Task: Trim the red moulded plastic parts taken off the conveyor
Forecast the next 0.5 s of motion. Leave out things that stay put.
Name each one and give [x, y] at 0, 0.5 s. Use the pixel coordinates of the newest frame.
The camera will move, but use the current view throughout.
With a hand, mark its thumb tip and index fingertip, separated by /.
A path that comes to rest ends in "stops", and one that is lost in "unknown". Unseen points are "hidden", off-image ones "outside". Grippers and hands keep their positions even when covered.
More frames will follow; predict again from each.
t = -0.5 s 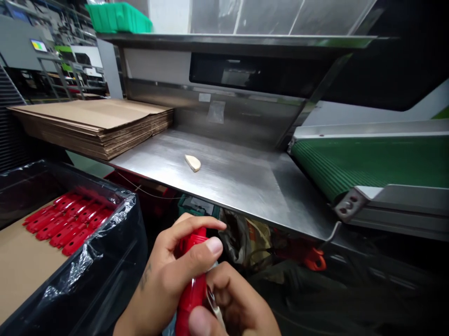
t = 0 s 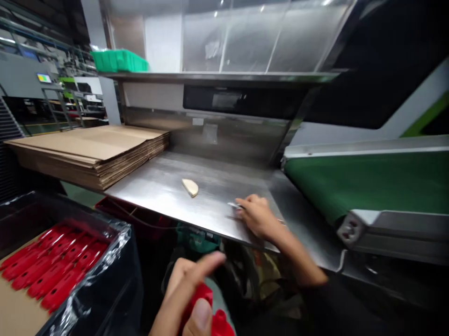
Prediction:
slim white trimming knife: [242, 209] [234, 194]
red moulded plastic part: [208, 313] [167, 276]
left hand: [222, 306]/[239, 289] [164, 266]/[155, 240]
right hand: [241, 212]/[238, 206] [191, 217]/[188, 205]

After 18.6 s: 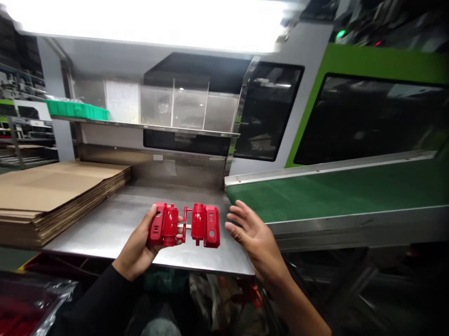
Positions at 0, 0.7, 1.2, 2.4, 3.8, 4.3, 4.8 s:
slim white trimming knife: [187, 226] [187, 226] [187, 226] [187, 226] [187, 226] [187, 226] [178, 224]
red moulded plastic part: [163, 226] [141, 257] [136, 270] [132, 278] hidden hidden hidden
red moulded plastic part: [206, 225] [188, 262] [188, 275] [194, 243] hidden [194, 242] [194, 242]
thin red plastic runner: [185, 224] [166, 259] [162, 278] [157, 279] hidden hidden hidden
left hand: [161, 207]/[174, 209] [141, 237]/[154, 234] [136, 245]/[154, 240] [135, 250]/[151, 259] unknown
right hand: [230, 221]/[232, 201] [186, 258]/[175, 244] [180, 273]/[170, 259] [194, 226]/[198, 221] unknown

